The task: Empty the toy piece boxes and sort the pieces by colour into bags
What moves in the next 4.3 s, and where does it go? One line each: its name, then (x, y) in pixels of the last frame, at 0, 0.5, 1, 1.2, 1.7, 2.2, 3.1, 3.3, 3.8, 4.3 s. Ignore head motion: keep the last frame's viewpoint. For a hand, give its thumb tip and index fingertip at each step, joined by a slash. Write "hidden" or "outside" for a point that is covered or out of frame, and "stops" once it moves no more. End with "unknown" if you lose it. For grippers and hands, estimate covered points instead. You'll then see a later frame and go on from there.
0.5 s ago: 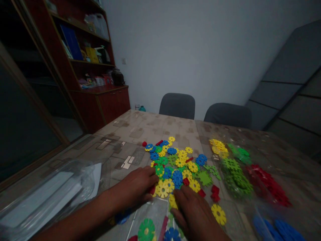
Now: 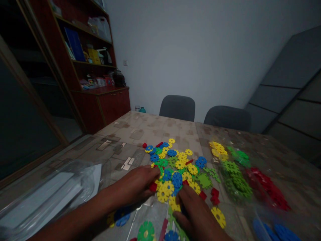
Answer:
bunch of yellow flower discs: (175, 204) (175, 204) (174, 205) (175, 205) (174, 204) (175, 207) (192, 177) (222, 151) stops
yellow flower disc: (166, 189) (167, 190) (163, 195) (162, 194) (162, 197) (161, 194) hidden hidden hidden hidden
left hand: (151, 190)/(154, 187) (157, 189)/(157, 193) (156, 204)/(164, 194) (155, 207)/(162, 192) (154, 203)/(164, 193) (156, 202)/(163, 190) (167, 191)/(170, 178) (164, 181)/(168, 174) (148, 174)/(155, 167) (135, 203)/(151, 180)
right hand: (180, 215)/(175, 204) (184, 214)/(178, 203) (182, 218)/(174, 197) (181, 220)/(176, 197) (179, 217)/(174, 197) (179, 217)/(178, 202) (191, 181)/(190, 181) (219, 152)/(220, 154) (227, 146)/(225, 147) (167, 233)/(162, 224)

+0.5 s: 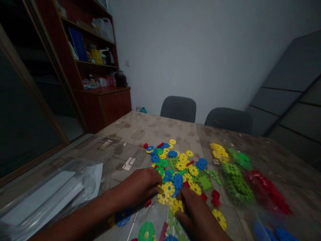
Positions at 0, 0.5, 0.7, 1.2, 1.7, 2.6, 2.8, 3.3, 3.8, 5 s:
bunch of yellow flower discs: (176, 206) (175, 206) (176, 206) (175, 205) (176, 208) (193, 178) (223, 153) stops
yellow flower disc: (167, 191) (163, 196) (163, 195) (163, 198) (162, 195) hidden hidden hidden hidden hidden
bunch of blue flower discs: (194, 229) (194, 229) (194, 229) (194, 229) (194, 229) (194, 229) (194, 229) (194, 229) hidden (177, 216)
left hand: (158, 190)/(157, 194) (157, 205)/(164, 195) (156, 207)/(162, 193) (155, 203)/(165, 194) (156, 202)/(164, 191) (168, 192)/(171, 178) (165, 182)/(169, 175) (149, 175)/(156, 168) (135, 203)/(152, 181) (157, 179)/(162, 178)
right hand: (184, 215)/(179, 205) (183, 219)/(175, 198) (181, 221)/(176, 198) (179, 219)/(175, 198) (179, 218)/(179, 203) (192, 183)/(191, 182) (220, 154)/(221, 156) (228, 148)/(226, 149) (167, 234)/(163, 225) (180, 217)/(172, 208)

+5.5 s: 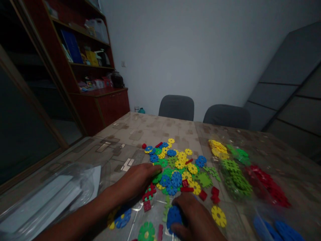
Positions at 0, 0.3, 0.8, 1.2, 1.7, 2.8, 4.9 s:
bunch of blue flower discs: (175, 217) (178, 208) (176, 177) (174, 178) (175, 181) (177, 188) hidden
left hand: (153, 177)/(163, 172) (151, 173)/(158, 171) (161, 186)/(166, 183) (163, 188)/(167, 184) (160, 190)/(167, 186) (162, 180)/(162, 183) (156, 202)/(166, 197)
right hand: (178, 229)/(172, 208) (180, 214)/(176, 211) (179, 182)/(177, 181) (181, 184)/(179, 178) (180, 185)/(178, 183) (180, 184)/(183, 188) (232, 225)/(215, 206)

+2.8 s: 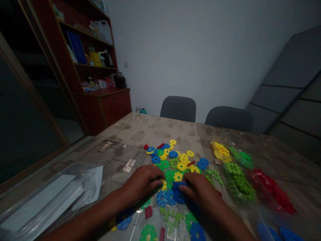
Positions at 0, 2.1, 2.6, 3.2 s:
bunch of blue flower discs: (179, 190) hidden (282, 237) (282, 237)
left hand: (164, 182)/(164, 185) (157, 204)/(168, 199) (160, 192)/(165, 192) (161, 194)/(165, 184)
right hand: (182, 187)/(185, 190) (236, 231)/(218, 210) unknown

